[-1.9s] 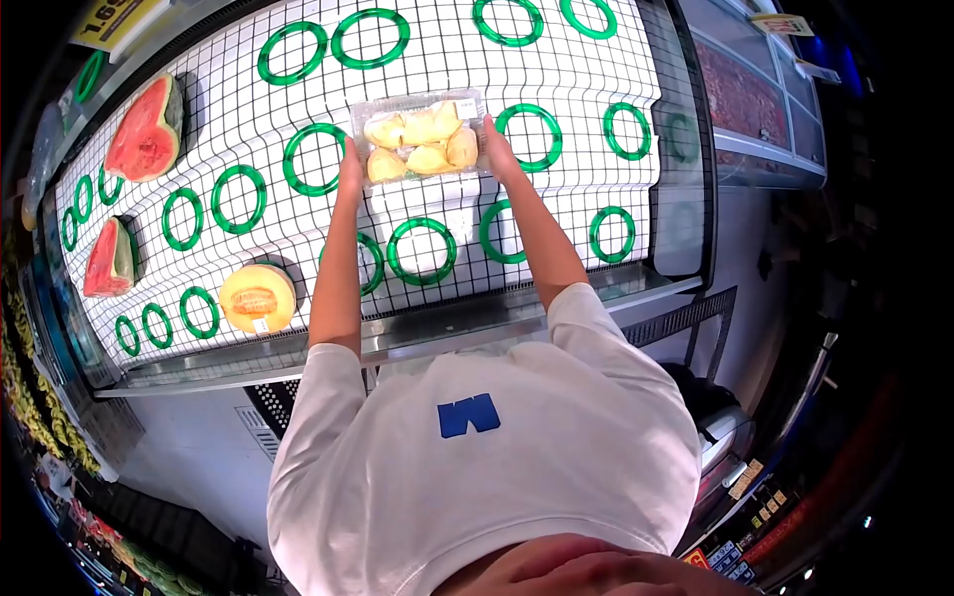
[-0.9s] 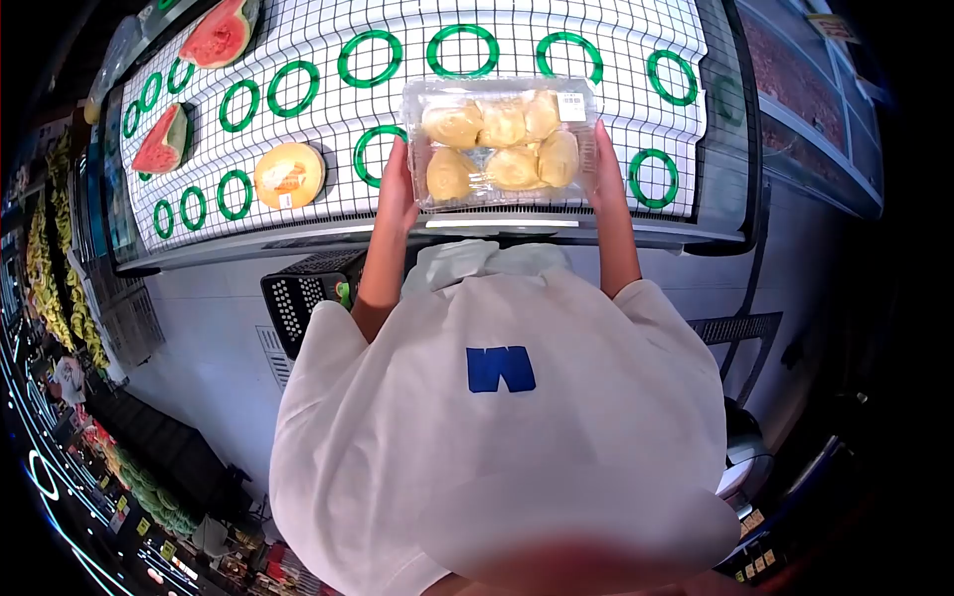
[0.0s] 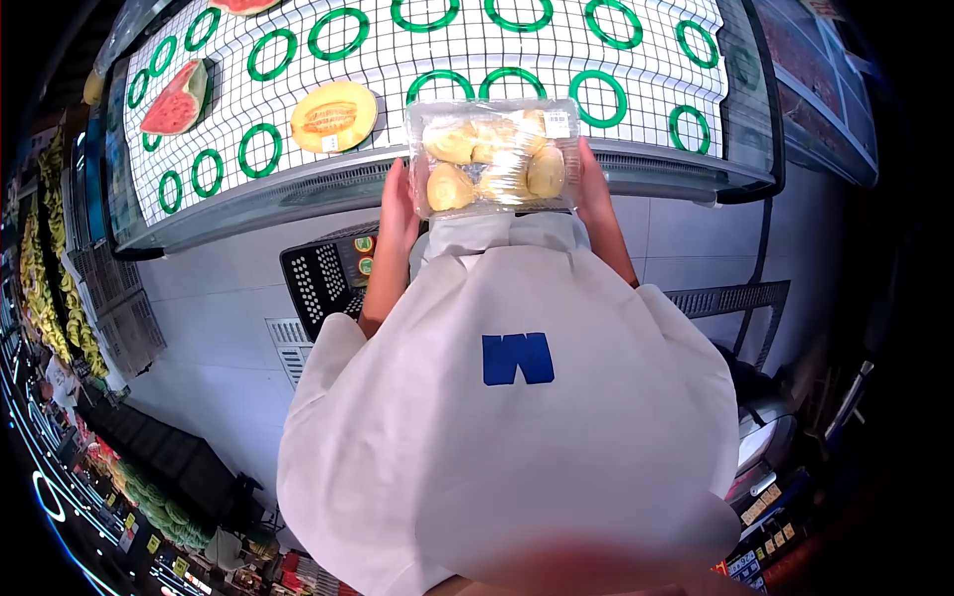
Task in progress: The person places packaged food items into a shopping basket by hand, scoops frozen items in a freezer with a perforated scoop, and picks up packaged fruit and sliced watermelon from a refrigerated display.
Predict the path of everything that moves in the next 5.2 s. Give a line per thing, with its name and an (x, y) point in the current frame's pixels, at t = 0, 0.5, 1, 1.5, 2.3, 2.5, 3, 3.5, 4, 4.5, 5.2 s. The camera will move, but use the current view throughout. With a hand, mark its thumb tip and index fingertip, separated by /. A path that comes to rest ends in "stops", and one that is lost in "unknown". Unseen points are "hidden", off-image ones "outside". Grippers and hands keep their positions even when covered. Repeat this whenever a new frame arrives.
clear tray of yellow fruit pieces: (493, 156) (469, 163) (471, 156) (523, 61) (516, 1) stops
black shopping basket with green handle: (332, 277) (332, 277) (332, 277) (332, 277) (332, 277) (332, 277) (332, 277) (329, 301) (293, 321) (249, 328) (222, 308)
left hand: (396, 160)/(429, 157) (384, 178)/(402, 170) (384, 177)/(401, 166) (421, 51)/(446, 53) outside outside/(458, 11) (364, 222)/(356, 224) (361, 276)/(346, 277) (303, 315)/(303, 327) (237, 341)/(244, 354) (129, 273)/(131, 271)
right hand: (582, 139)/(554, 140) (558, 150)/(536, 144) (560, 155)/(542, 146) (616, 69)/(588, 63) outside/(569, 2) (591, 5)/(577, 10) (506, 71)/(499, 77) (350, 131)/(354, 133) (238, 195)/(251, 184) (197, 150)/(209, 151) (201, 84)/(200, 85)

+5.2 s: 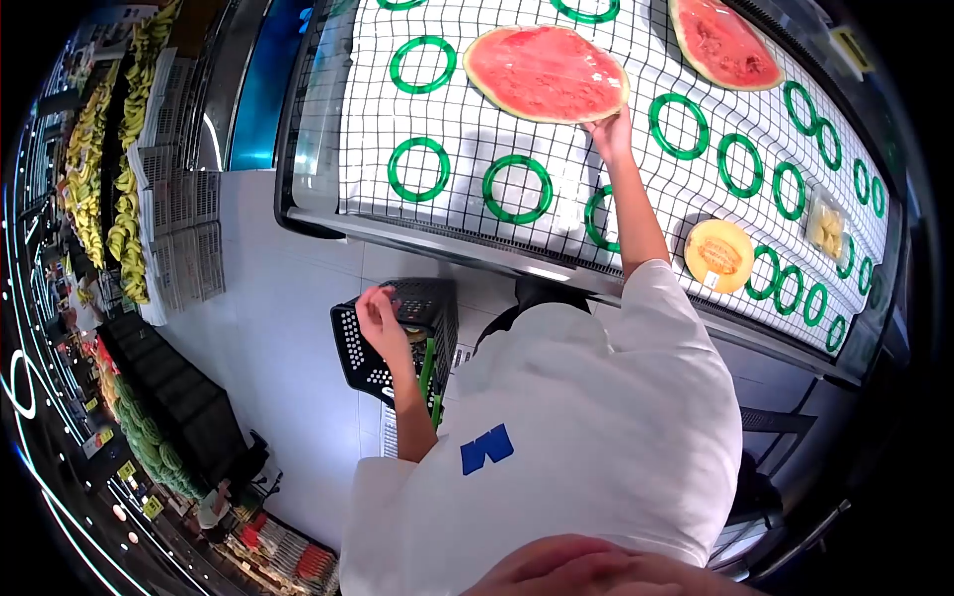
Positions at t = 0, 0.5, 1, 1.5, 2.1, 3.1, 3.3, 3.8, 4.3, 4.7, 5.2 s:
wrapped cut watermelon: (546, 73) (544, 74) (547, 71) (529, 151) (506, 255) hidden hidden hidden hidden (470, 242) (466, 252)
left hand: (380, 295)/(378, 288) (463, 62)/(483, 60) (484, 42)/(504, 35) (388, 157)/(425, 123) (394, 303)/(420, 279) unknown
right hand: (621, 98)/(602, 88) (624, 82)/(602, 74) (625, 78)/(604, 63) (604, 181)/(612, 157) unknown

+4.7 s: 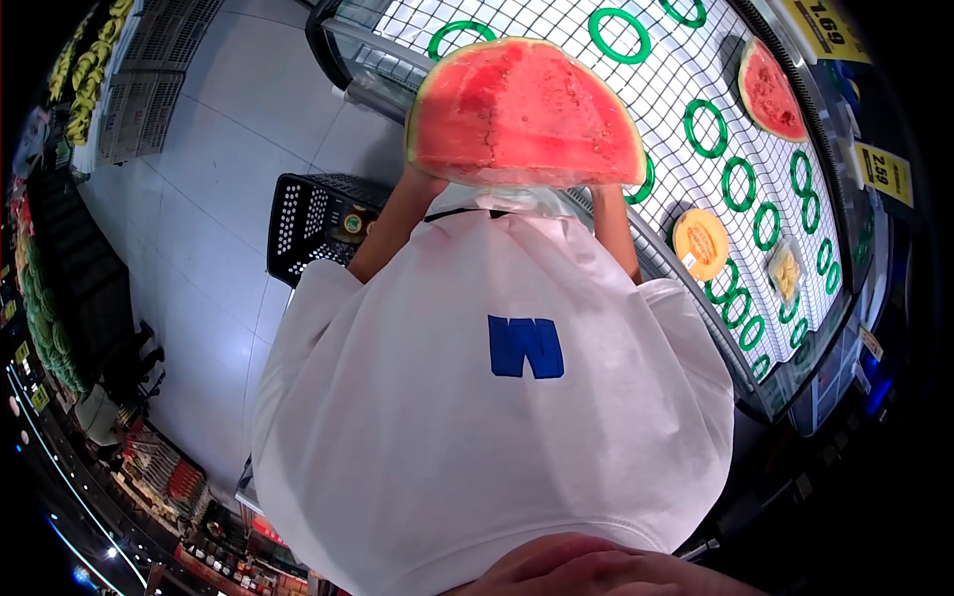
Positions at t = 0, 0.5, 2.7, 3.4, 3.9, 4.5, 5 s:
left hand: (422, 108)/(457, 95) (421, 113)/(453, 95) (432, 136)/(448, 122) (430, 137)/(448, 121) (428, 138)/(447, 124) (420, 136)/(440, 127) (409, 121)/(432, 116)

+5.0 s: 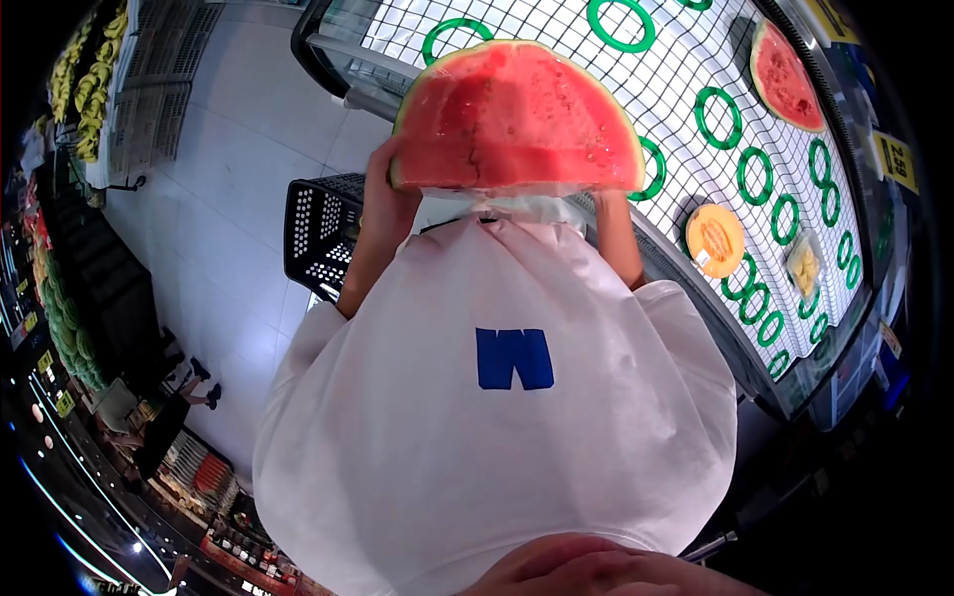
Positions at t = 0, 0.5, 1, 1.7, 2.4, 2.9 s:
wrapped cut watermelon: (516, 121) (515, 118) (513, 123) (520, 123) (621, 43) (639, 3)
left hand: (391, 143)/(416, 132) (387, 134)/(419, 122) (390, 125)/(420, 120) (390, 120)/(420, 116) outside outside

